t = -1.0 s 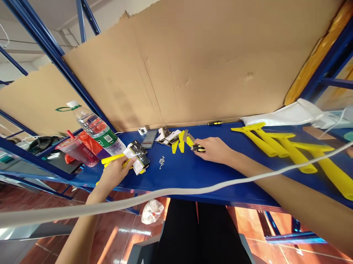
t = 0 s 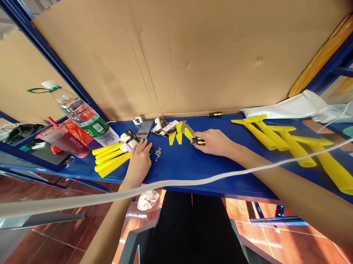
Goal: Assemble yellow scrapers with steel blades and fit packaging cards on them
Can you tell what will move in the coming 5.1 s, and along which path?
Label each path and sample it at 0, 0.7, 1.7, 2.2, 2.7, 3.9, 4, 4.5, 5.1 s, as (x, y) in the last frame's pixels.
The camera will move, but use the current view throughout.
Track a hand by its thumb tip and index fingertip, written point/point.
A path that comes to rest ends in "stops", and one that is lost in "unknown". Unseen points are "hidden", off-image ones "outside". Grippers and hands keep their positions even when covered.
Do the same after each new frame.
yellow scraper with packaging card: (130, 155) (133, 156) (145, 152) (140, 153) (143, 154) stops
black and yellow screwdriver: (199, 142) (198, 142) (198, 143) (198, 143) (198, 143) (198, 144) (198, 143) (241, 113) (253, 116)
small pile of silver screws: (158, 154) (158, 154) (158, 154) (158, 154) (158, 154) (174, 153) (175, 153) hidden hidden
left hand: (145, 151)/(152, 144) (146, 154)/(145, 145) (154, 151)/(157, 143) (145, 151)/(151, 145) (159, 154)/(163, 148) (189, 163)/(179, 146) (185, 161)/(174, 145) (185, 160)/(179, 147) (191, 163)/(187, 148)
right hand: (194, 143)/(196, 141) (195, 145)/(196, 143) (194, 145)/(196, 145) (194, 146)/(197, 145) (194, 146)/(197, 146) (194, 146)/(197, 146) (195, 145)/(197, 144) (236, 118)/(245, 114) (246, 123)/(256, 122)

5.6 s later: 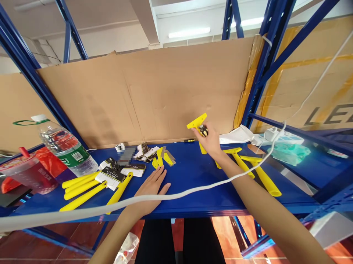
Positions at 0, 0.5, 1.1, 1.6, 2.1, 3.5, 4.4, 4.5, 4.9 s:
black and yellow screwdriver: (204, 131) (190, 142) (192, 144) (191, 150) (191, 145) (185, 147) stops
yellow T-shaped scraper handle: (200, 135) (192, 151) (187, 153) (183, 152) (184, 150) (184, 157) stops
steel scraper blade: (171, 157) (171, 157) (171, 157) (170, 160) (171, 160) (162, 146) (168, 143) stops
left hand: (169, 184)/(167, 171) (173, 152)/(168, 149) (169, 155)/(173, 154) (171, 158)/(173, 156) (174, 157)/(175, 156) (172, 145)/(171, 146) (174, 145)/(173, 144) stops
right hand: (193, 127)/(198, 128) (178, 145)/(186, 144) (181, 143)/(183, 146) (179, 148)/(180, 143) (179, 145)/(183, 132) (175, 151)/(179, 149) stops

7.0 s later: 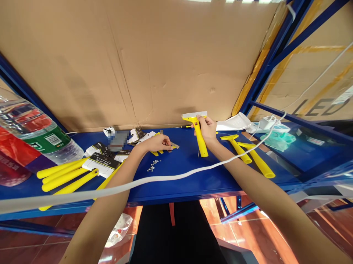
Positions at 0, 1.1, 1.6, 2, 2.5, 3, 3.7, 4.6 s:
black and yellow screwdriver: (197, 143) (199, 151) (199, 152) (200, 152) (199, 153) hidden hidden hidden
yellow T-shaped scraper handle: (199, 136) (197, 142) (198, 143) (197, 143) (197, 144) (192, 144) (194, 143) (196, 144)
steel scraper blade: (194, 114) (184, 124) (184, 124) (183, 125) (188, 124) hidden hidden (185, 122)
yellow plastic clamp plate: (170, 147) (158, 124) (166, 128) (175, 120) (181, 125) (179, 128) stops
left hand: (175, 150)/(170, 148) (160, 113)/(160, 118) (165, 118)/(161, 117) (168, 117)/(165, 121) (179, 127)/(176, 125) (179, 128)/(177, 126) (183, 133)/(182, 126) (180, 124)/(179, 128)
right hand: (196, 111)/(199, 121) (185, 124)/(187, 130) (186, 125)/(187, 129) (184, 125)/(186, 130) (181, 124)/(186, 129) (181, 123)/(180, 134) (181, 124)/(180, 133) (178, 129)/(181, 131)

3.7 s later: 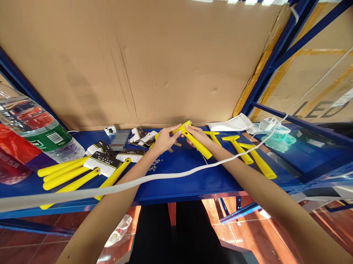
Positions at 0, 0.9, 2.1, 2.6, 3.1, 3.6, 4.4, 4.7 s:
left hand: (185, 133)/(184, 126) (183, 124)/(181, 127) (181, 127)/(178, 130) (180, 128)/(181, 129) (179, 128)/(182, 128) (183, 129)/(184, 122) stops
right hand: (183, 124)/(182, 133) (181, 129)/(183, 131) (181, 131)/(182, 133) (180, 132)/(181, 133) (181, 131)/(182, 132) (183, 127)/(185, 130) (181, 129)/(182, 136) (181, 128)/(182, 137)

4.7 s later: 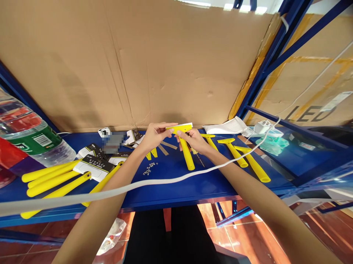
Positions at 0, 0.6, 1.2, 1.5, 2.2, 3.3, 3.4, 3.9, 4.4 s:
black and yellow screwdriver: (195, 150) (195, 152) (195, 152) (195, 152) (184, 140) (184, 140) (184, 140) (185, 139) (190, 134)
steel scraper blade: (184, 124) (181, 126) (172, 117) (163, 114) (162, 135) (168, 138) (168, 138) (173, 133) (182, 124)
yellow plastic clamp plate: (182, 128) (180, 131) (176, 132) (176, 134) (174, 138) (173, 140) (173, 139) (175, 137) (179, 130)
left hand: (178, 131)/(179, 127) (178, 128)/(174, 131) (166, 117)/(162, 119) (155, 111)/(154, 115) (173, 123)/(168, 124) (181, 129)/(180, 131) (181, 128)/(179, 130) (181, 126)/(182, 128) (179, 127)/(175, 130)
right hand: (176, 131)/(178, 140) (172, 135)/(178, 142) (172, 135)/(178, 143) (173, 137)/(178, 144) (172, 141)/(177, 147) (172, 143)/(177, 148) (172, 143)/(177, 147) (171, 141)/(178, 145) (175, 133)/(181, 138)

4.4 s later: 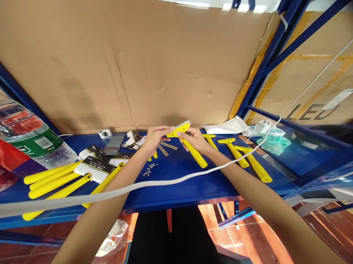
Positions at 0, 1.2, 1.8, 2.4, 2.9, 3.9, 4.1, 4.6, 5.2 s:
black and yellow screwdriver: (189, 134) (190, 135) (196, 130) hidden hidden hidden hidden hidden hidden
steel scraper blade: (181, 125) (183, 124) (187, 118) hidden hidden hidden hidden hidden hidden
yellow plastic clamp plate: (179, 131) (181, 129) (187, 123) (174, 136) (173, 138) (175, 141) stops
left hand: (178, 128)/(175, 131) (179, 131)/(178, 126) (157, 116)/(158, 123) (159, 166)/(159, 164) (163, 161)/(160, 160) (170, 142)/(169, 144) (171, 144)/(172, 145) (170, 145)/(173, 145) (169, 147)/(173, 146)
right hand: (174, 133)/(181, 139) (175, 133)/(182, 138) (183, 124)/(187, 133) (171, 138)/(176, 142) (169, 140)/(176, 145) (169, 141)/(174, 146) (170, 141)/(174, 144) stops

